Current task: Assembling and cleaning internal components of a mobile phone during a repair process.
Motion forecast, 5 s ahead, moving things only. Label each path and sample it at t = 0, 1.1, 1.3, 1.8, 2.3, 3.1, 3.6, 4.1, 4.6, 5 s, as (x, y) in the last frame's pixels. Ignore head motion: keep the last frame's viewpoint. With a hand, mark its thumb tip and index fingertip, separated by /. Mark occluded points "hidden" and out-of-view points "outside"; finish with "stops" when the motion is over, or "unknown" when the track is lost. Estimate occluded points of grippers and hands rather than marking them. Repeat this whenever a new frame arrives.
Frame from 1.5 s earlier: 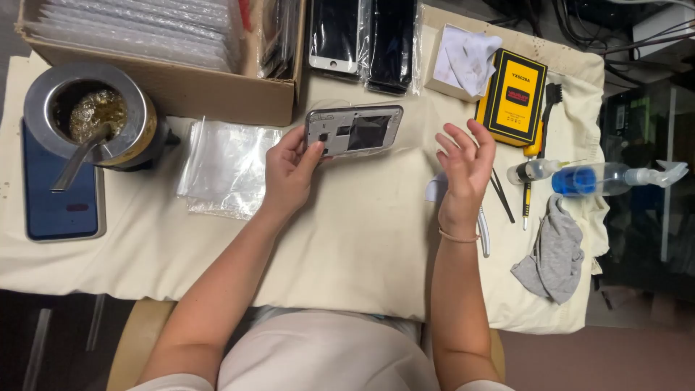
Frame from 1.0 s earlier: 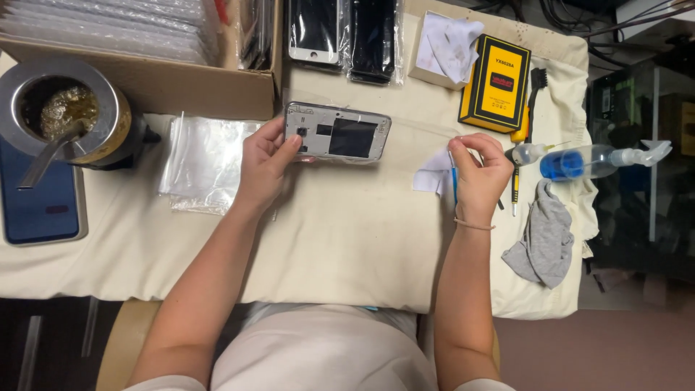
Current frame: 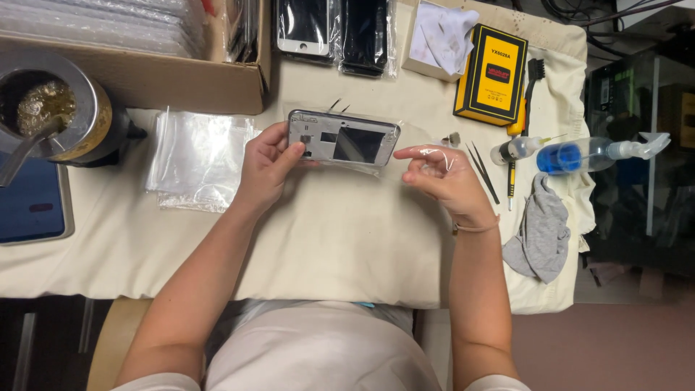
phone with exposed back frame: (343, 139) (365, 152) (361, 153) (349, 142) (395, 147) (374, 166) stops
long clear plastic bag: (341, 141) (356, 151) (353, 153) (336, 132) (282, 113) (209, 96) (220, 140) (225, 150) (216, 146) (216, 146)
small clear plastic bag: (434, 161) (429, 165) (427, 165) (402, 155) (417, 171) (367, 176) (329, 179) (299, 132) stops
left hand: (302, 143)/(307, 125) (302, 148)/(309, 136) (299, 139)/(308, 132) (294, 134)/(298, 121) (248, 113)/(253, 107) (193, 109)/(198, 104) (210, 142)/(210, 137) (259, 168)/(224, 144) (302, 181)/(271, 130) (355, 216)/(357, 135)
right hand: (402, 177)/(401, 152) (399, 164)/(411, 155) (400, 163)/(406, 153) (427, 184)/(413, 160) (446, 195)/(429, 162) (355, 207)/(373, 193) (328, 195)/(368, 157) (446, 177)/(492, 161) (503, 142)/(546, 139) (502, 177)/(520, 179)

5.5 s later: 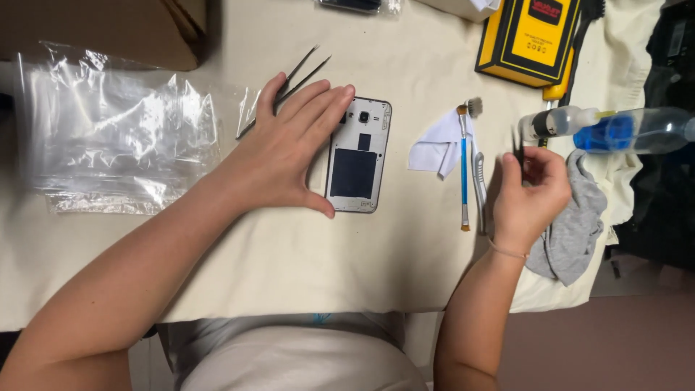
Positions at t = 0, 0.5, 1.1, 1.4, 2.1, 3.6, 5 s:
phone with exposed back frame: (359, 154) (359, 154) (359, 154) (359, 154) (360, 149) (366, 141) (373, 163)
black tweezers: (519, 155) (393, 131) (374, 154) (366, 149) (370, 146) (421, 151) (403, 134)
left hand: (335, 227)/(347, 93) (332, 231)/(333, 92) (345, 221)/(336, 95) (344, 223)/(336, 96) (351, 230)/(342, 99) (331, 93)/(407, 133) (354, 121)/(400, 168)
right hand: (512, 156)/(524, 152) (394, 141)/(390, 125) (390, 177)/(375, 155) (385, 175)/(377, 153) (392, 169)/(378, 152) (409, 160)/(410, 145) (412, 155)/(402, 144)

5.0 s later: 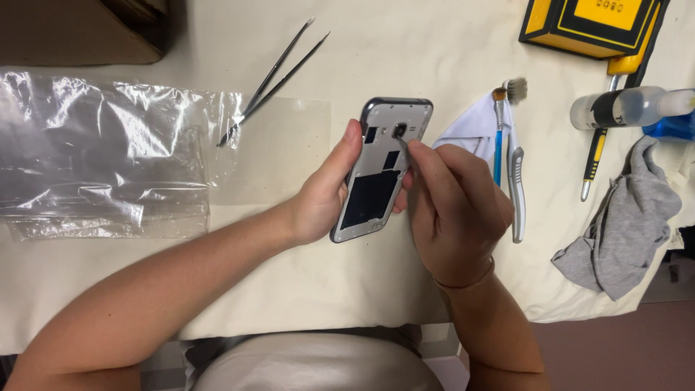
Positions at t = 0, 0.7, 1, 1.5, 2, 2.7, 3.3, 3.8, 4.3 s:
black tweezers: (413, 159) (415, 161) (414, 165) (418, 170) (453, 168) (464, 189) (466, 185) (463, 185) (469, 187)
left hand: (353, 120)/(414, 175) (344, 114)/(424, 159) (347, 125)/(419, 165) (357, 138)/(422, 167) (332, 110)/(434, 161) (336, 113)/(432, 159) (347, 130)/(431, 160) (358, 137)/(431, 163) (356, 129)/(429, 153)
right hand: (429, 159)/(417, 147) (427, 160)/(424, 151) (432, 163)/(420, 155) (429, 167)/(424, 158) (458, 165)/(452, 155) (456, 170)/(446, 167) stops

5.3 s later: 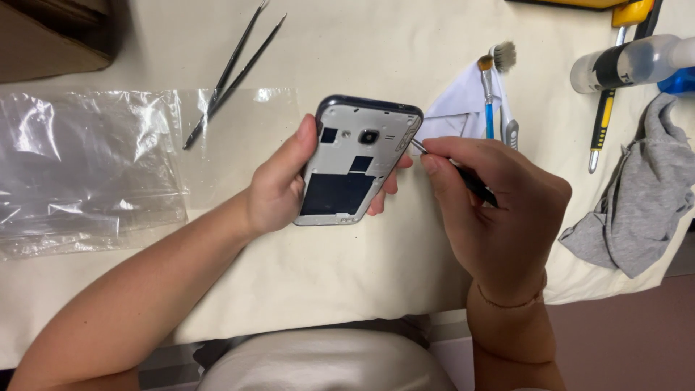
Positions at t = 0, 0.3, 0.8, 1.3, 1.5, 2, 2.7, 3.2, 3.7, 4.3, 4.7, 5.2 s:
phone with exposed back frame: (356, 161) (363, 167) (355, 162) (349, 161) (337, 151) (323, 131) (265, 95) (234, 89) (238, 91) (203, 76) (234, 85) (231, 79)
black tweezers: (458, 174) (461, 176) (474, 148) (459, 170) (460, 145) (478, 95) (523, 134) (463, 209) (442, 212) (369, 239) (365, 255) (377, 253)
left hand: (310, 119)/(404, 139) (327, 144)/(408, 159) (326, 110)/(408, 141) (309, 106)/(394, 159) (289, 83)/(389, 147) (263, 58)/(384, 117) (160, 52)/(312, 40) (112, 44)/(284, 28) (116, 44)/(292, 29) outside/(279, 18) outside/(302, 51) outside/(307, 35)
right hand: (436, 151)/(435, 149) (441, 154)/(438, 155) (428, 137)/(419, 152) (419, 136)/(412, 141) (475, 83)/(450, 76) (489, 77)/(507, 5) (483, 116)/(439, 89) (410, 191)/(453, 188) (385, 193)/(420, 194) (330, 188)/(329, 194) (328, 200)/(319, 206) (338, 199)/(332, 212)

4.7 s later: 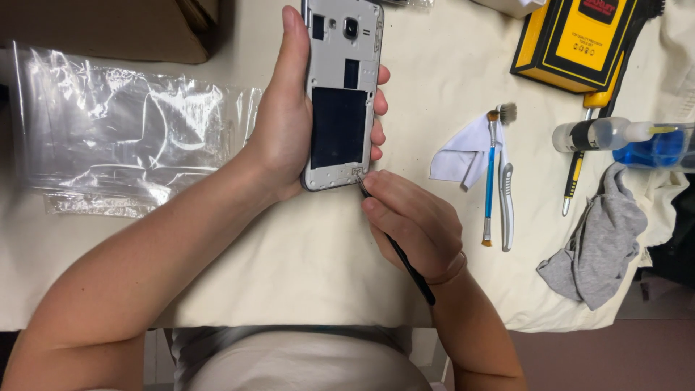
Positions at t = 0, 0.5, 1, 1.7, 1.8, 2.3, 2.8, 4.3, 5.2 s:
phone with exposed back frame: (342, 96) (338, 91) (336, 93) (341, 88) (341, 89) (345, 92) (346, 93) (383, 151) (383, 151)
black tweezers: (400, 248) (415, 245) (424, 244) (448, 229) (447, 225) (452, 200) (447, 189) (427, 146) (427, 146)
small needle-tip bottle: (594, 135) (594, 135) (594, 135) (594, 135) (594, 135) (594, 135) (594, 135) (594, 135) (457, 168)
left hand: (286, 13)/(388, 82) (272, 17)/(394, 72) (260, 30)/(400, 61) (271, 20)/(407, 71) (271, 19)/(410, 73) (273, 21)/(414, 81) (273, 23)/(411, 80) (362, 217)/(368, 95) (355, 215)/(359, 107)
right hand: (372, 200)/(370, 202) (387, 198)/(383, 206) (391, 199)/(392, 207) (398, 193)/(403, 192) (397, 190)/(402, 189) (408, 185)/(408, 184) (407, 178)/(405, 174) (623, 163)/(635, 174) (448, 169)/(446, 149)

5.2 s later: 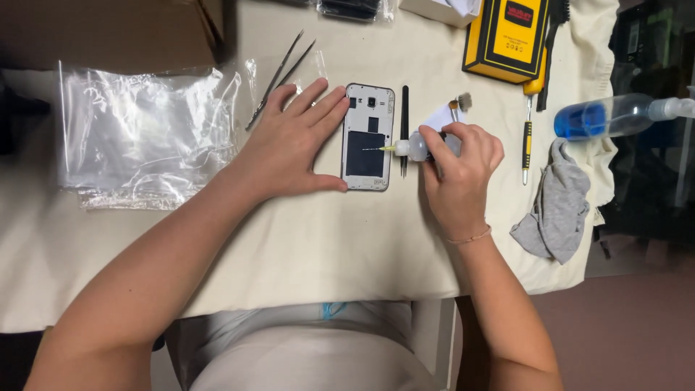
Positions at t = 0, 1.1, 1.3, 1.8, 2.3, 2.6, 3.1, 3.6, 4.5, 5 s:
small needle-tip bottle: (432, 147) (435, 156) (437, 151) (422, 106) (415, 101) (425, 111) (439, 118) (443, 103) (534, 150) (534, 138)
right hand: (425, 150)/(421, 130) (444, 160)/(430, 144) (437, 159)/(429, 139) (422, 116)/(418, 91) (437, 123)/(412, 84) (438, 133)/(418, 95) (447, 128)/(436, 102) (451, 116)/(446, 88) (510, 145)/(548, 146) (502, 156)/(562, 161)

